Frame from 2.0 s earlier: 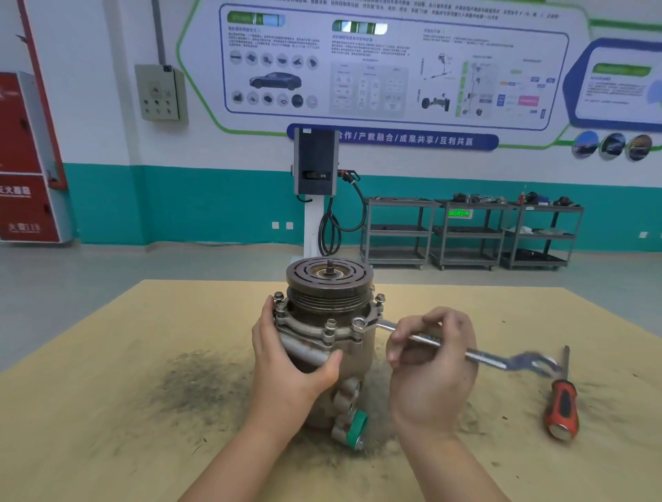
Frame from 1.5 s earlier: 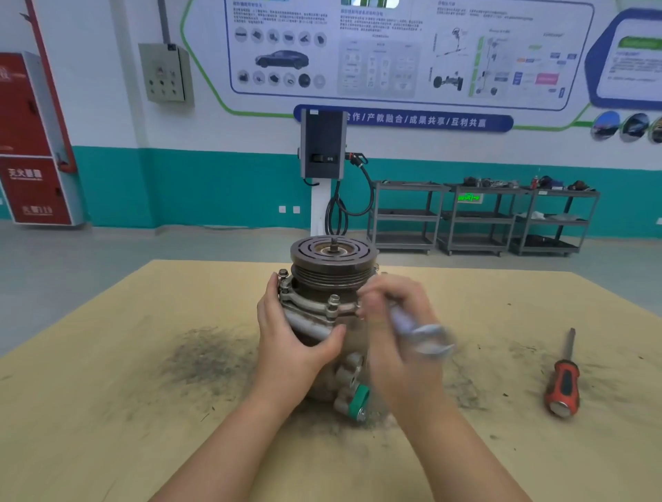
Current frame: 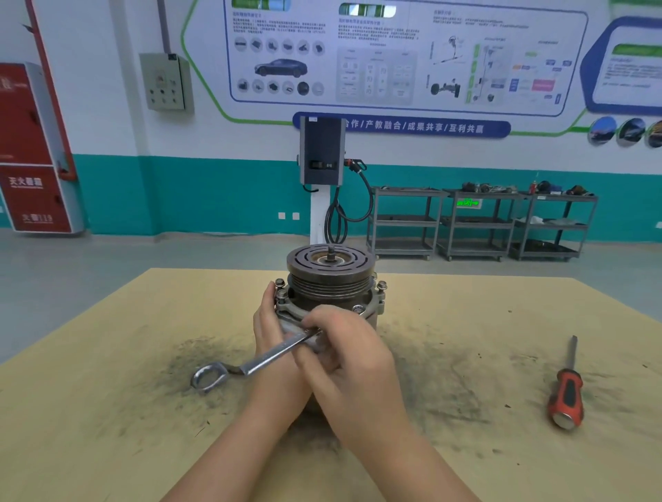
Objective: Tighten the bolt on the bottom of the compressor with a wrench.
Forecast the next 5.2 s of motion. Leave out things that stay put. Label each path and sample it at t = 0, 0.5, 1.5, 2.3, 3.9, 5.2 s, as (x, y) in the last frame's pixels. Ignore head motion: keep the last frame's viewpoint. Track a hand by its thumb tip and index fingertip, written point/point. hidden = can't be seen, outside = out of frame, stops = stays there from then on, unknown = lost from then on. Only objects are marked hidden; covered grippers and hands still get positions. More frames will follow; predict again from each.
silver offset ring wrench: (284, 347) (443, 299) (345, 356) (453, 337) (437, 332) (446, 326)
right hand: (303, 340)/(303, 321) (420, 292)/(435, 273) (332, 322)/(326, 306) (423, 308)/(402, 298) (397, 297)/(373, 302) (409, 291)/(395, 296)

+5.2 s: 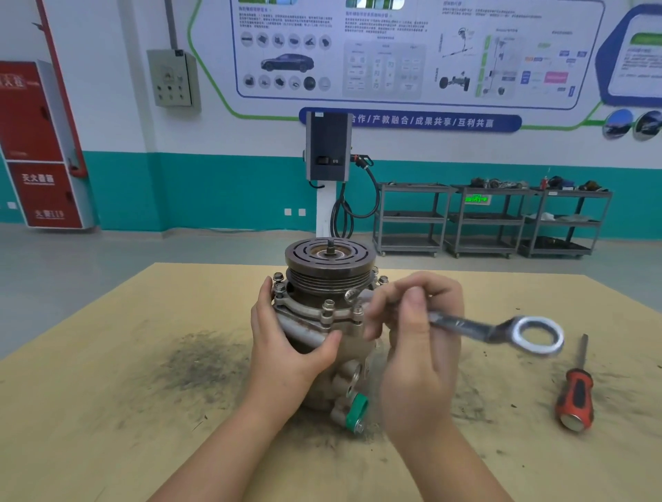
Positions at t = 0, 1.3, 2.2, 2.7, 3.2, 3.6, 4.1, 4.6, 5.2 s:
silver offset ring wrench: (447, 322) (451, 342) (377, 356) (450, 302) (454, 320) (446, 298) (419, 280) (435, 298) (410, 343)
right hand: (408, 285)/(393, 290) (416, 299)/(394, 292) (351, 320)/(340, 307) (451, 280)/(432, 280) (418, 290)/(405, 287) (437, 279)/(431, 272) (409, 262)/(405, 262) (434, 276)/(421, 280) (379, 301)/(359, 286)

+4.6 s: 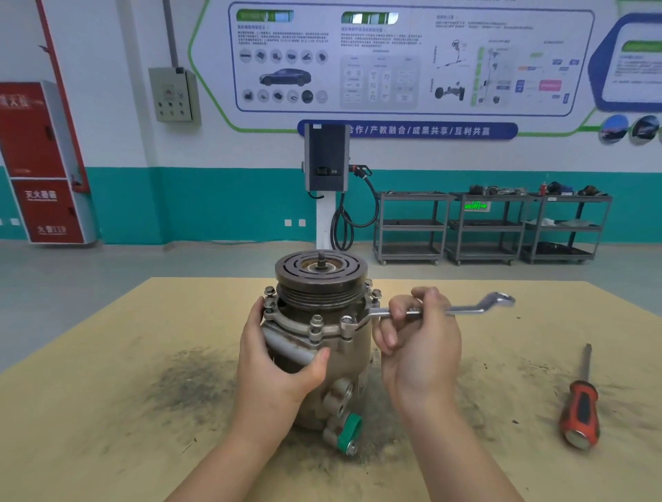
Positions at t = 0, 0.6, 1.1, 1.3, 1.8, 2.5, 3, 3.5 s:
silver offset ring wrench: (429, 312) (396, 365) (433, 304) (441, 320) (437, 354) (447, 308) (446, 373) (451, 399)
left hand: (329, 356)/(273, 295) (330, 349)/(273, 295) (327, 363)/(256, 275) (336, 379)/(262, 274) (346, 375)/(261, 283) (313, 339)/(289, 284) (314, 334)/(292, 281) (315, 336)/(283, 281)
right hand: (428, 289)/(414, 293) (363, 320)/(344, 304) (416, 292)/(415, 287) (422, 309)/(418, 302) (409, 310)/(396, 284) (432, 293)/(429, 286) (406, 314)/(395, 302) (395, 314)/(393, 304)

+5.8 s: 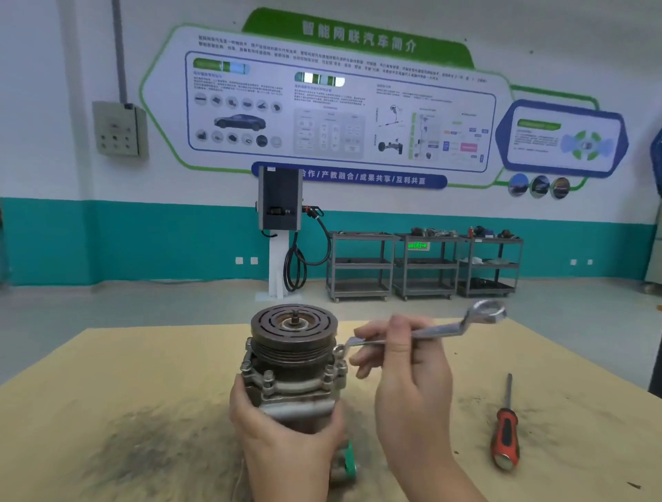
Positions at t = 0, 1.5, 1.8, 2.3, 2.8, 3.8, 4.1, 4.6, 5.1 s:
silver offset ring wrench: (416, 335) (352, 370) (391, 343) (410, 370) (370, 386) (375, 430) (329, 415) (388, 341) (397, 416)
left hand: (339, 418)/(246, 371) (329, 407)/(239, 361) (345, 424)/(253, 368) (310, 410)/(248, 343) (315, 421)/(248, 346) (323, 421)/(256, 346) (311, 416)/(259, 348) (317, 418)/(258, 349) (318, 416)/(259, 347)
right hand: (394, 312)/(369, 329) (311, 352)/(294, 344) (382, 332)/(383, 318) (399, 357)/(388, 352) (334, 362)/(317, 355) (334, 394)/(326, 389) (308, 378)/(300, 354) (375, 337)/(378, 327) (358, 376)/(365, 374)

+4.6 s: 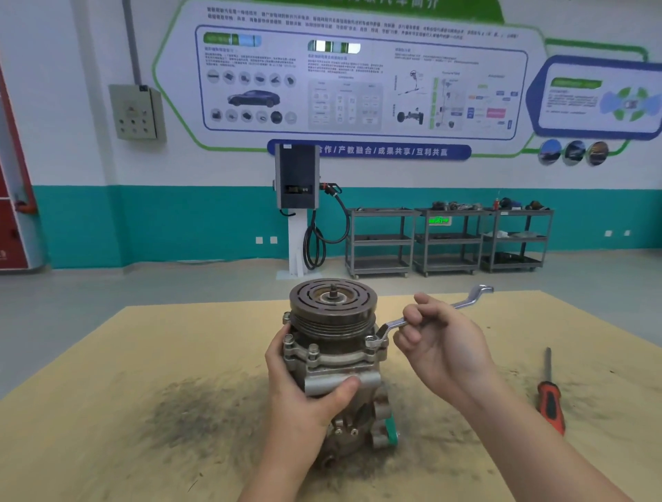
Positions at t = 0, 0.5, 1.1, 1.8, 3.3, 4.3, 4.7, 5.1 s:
silver offset ring wrench: (429, 315) (452, 389) (464, 322) (418, 309) (438, 311) (464, 316) (427, 315) (438, 386)
left hand: (361, 390)/(298, 324) (363, 389)/(299, 321) (342, 379)/(289, 322) (341, 368)/(266, 315) (345, 371)/(272, 307) (339, 391)/(274, 316) (336, 389)/(273, 316) (349, 397)/(268, 309)
right hand: (415, 311)/(419, 300) (407, 349)/(417, 347) (438, 322)/(441, 293) (408, 301)/(404, 292) (429, 297)/(429, 298) (434, 301)/(436, 287) (418, 306)/(424, 303) (402, 352)/(395, 347)

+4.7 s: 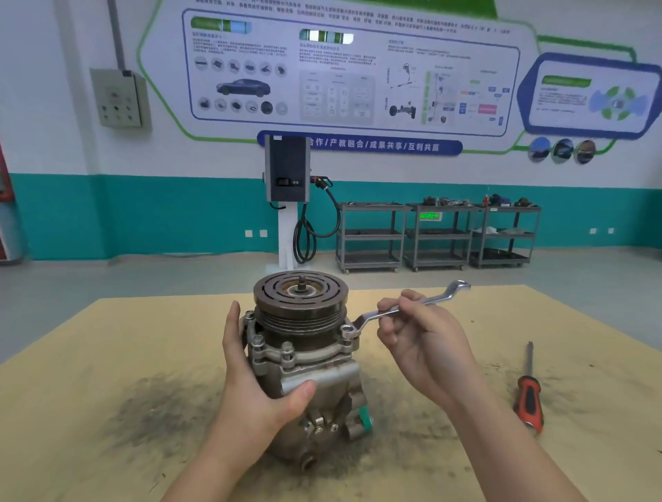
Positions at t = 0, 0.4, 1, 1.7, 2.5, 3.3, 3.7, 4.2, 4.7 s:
silver offset ring wrench: (405, 307) (409, 381) (432, 317) (285, 375) (421, 311) (429, 315) (440, 342) (446, 319) (443, 343)
left hand: (309, 384)/(240, 307) (320, 393)/(235, 300) (320, 388)/(234, 307) (327, 407)/(246, 301) (320, 388)/(230, 310) (316, 387)/(243, 313) (317, 386)/(240, 308) (323, 381)/(239, 310) (318, 388)/(243, 308)
right hand: (396, 298)/(402, 295) (371, 345)/(366, 340) (419, 305)/(423, 291) (305, 342)/(304, 341) (422, 294)/(412, 294) (423, 302)/(416, 287) (412, 316)/(394, 319) (422, 297)/(394, 300) (416, 315)/(392, 318)

